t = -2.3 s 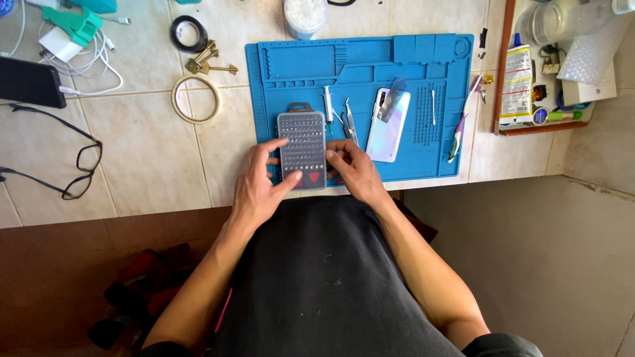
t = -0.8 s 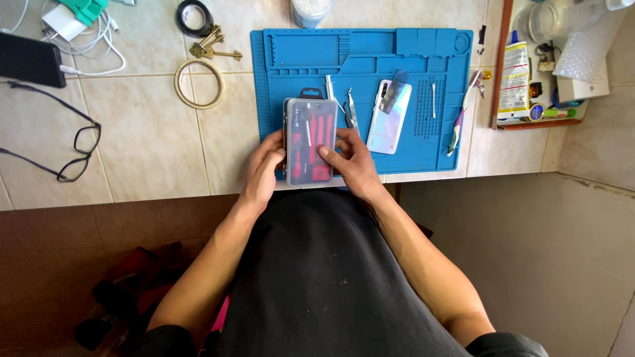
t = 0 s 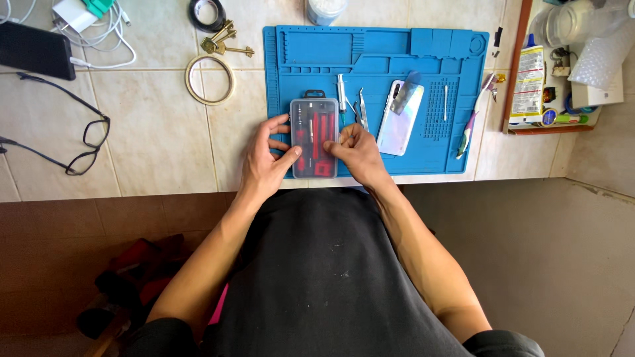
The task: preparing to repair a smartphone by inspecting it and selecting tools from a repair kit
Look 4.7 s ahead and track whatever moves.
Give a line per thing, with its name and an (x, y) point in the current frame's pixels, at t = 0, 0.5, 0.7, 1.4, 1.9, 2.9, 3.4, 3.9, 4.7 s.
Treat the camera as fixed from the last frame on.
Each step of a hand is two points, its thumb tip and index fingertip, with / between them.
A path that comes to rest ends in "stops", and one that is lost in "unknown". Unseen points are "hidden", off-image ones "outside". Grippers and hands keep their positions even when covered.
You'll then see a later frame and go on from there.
red and black screwdriver handle: (300, 141) (300, 138) (300, 138) (300, 138) (299, 140) (340, 126) (403, 133) (448, 120) (445, 121)
left hand: (299, 150)/(285, 118) (230, 125)/(258, 119) (230, 129)/(264, 122) (236, 134)/(263, 122) (275, 159)/(260, 122) (272, 157)/(261, 123) (300, 158)/(275, 117) (348, 151)/(340, 115) (349, 142)/(342, 116)
right hand: (325, 144)/(339, 142) (307, 168)/(307, 157) (301, 175)/(311, 168) (296, 175)/(315, 177) (293, 180)/(313, 175) (338, 169)/(330, 182) (379, 171)/(373, 162) (432, 157)/(437, 157) (428, 155)/(440, 131)

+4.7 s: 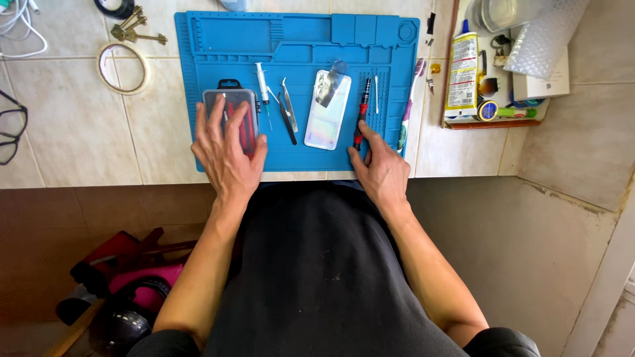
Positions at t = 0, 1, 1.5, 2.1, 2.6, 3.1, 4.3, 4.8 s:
small red square magnetizer: (246, 160) (246, 160) (246, 160) (238, 161) (241, 163) (243, 164) (303, 149) (393, 82)
left hand: (260, 134)/(244, 106) (218, 134)/(198, 108) (217, 135)/(199, 108) (181, 135)/(179, 103) (249, 156)/(200, 93) (209, 157)/(176, 97) (224, 156)/(210, 106) (255, 137)/(242, 111)
right hand: (350, 149)/(361, 123) (259, 139)/(260, 135) (252, 135)/(263, 135) (234, 166)/(235, 149) (243, 173)/(261, 166) (246, 177)/(247, 165) (301, 154)/(305, 147) (400, 82)/(407, 66)

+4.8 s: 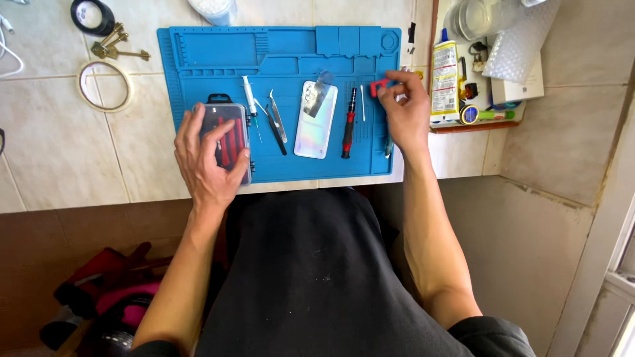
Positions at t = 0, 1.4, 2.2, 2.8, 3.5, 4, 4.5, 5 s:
screwdriver kit case with clear lids: (224, 143) (222, 143) (223, 143) (222, 142) (218, 140) (211, 146) (218, 150) (213, 152)
small red square magnetizer: (379, 88) (370, 81) (397, 71) (386, 83) stops
pink and green toothbrush: (389, 145) (389, 145) (391, 117) stops
left hand: (245, 148)/(231, 122) (243, 144)/(228, 123) (243, 143)/(229, 123) (241, 143)/(228, 122) (247, 160)/(207, 106) (196, 163)/(178, 111) (187, 160)/(187, 130) (205, 163)/(178, 130)
right hand: (386, 88)/(392, 72) (380, 80)/(378, 71) (401, 72)/(407, 64) (395, 84)/(391, 77) (288, 145)/(290, 129) (234, 153)/(223, 145) (236, 162)/(250, 153) (237, 164)/(248, 157)

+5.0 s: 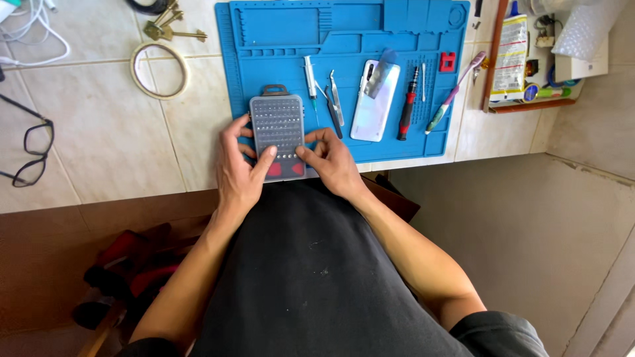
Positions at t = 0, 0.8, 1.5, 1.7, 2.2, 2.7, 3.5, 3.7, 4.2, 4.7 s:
screwdriver kit case with clear lids: (279, 138) (279, 137) (275, 133) (275, 134) (276, 135) (274, 134) (273, 134) (273, 135) (266, 137) (262, 139)
left hand: (274, 150)/(246, 116) (270, 147)/(243, 116) (219, 157)/(218, 119) (221, 157)/(219, 119) (228, 152)/(221, 120) (234, 154)/(223, 121) (241, 157)/(216, 122) (241, 159)/(215, 123) (241, 158)/(215, 121) (249, 163)/(215, 116)
right hand: (301, 149)/(308, 141) (301, 155)/(308, 145) (273, 195)/(251, 171) (278, 191)/(264, 168) (305, 177)/(296, 159) (308, 168)/(301, 158) (308, 153)/(301, 150) (296, 149)/(293, 144) (275, 139)/(279, 139) (272, 134)/(286, 140)

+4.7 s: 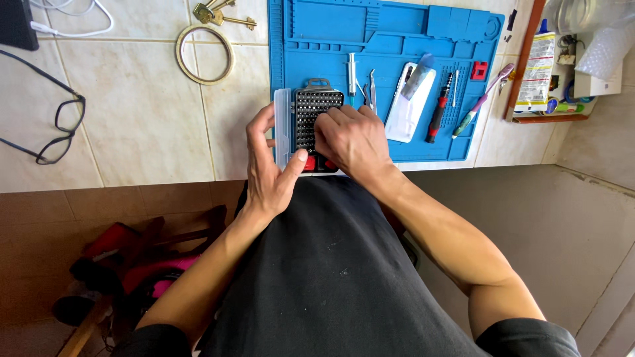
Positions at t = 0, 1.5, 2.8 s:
left hand: (303, 153)/(270, 104) (324, 144)/(330, 155) (325, 142)/(337, 131)
right hand: (317, 127)/(329, 134) (331, 150)/(334, 145) (339, 141)/(346, 134)

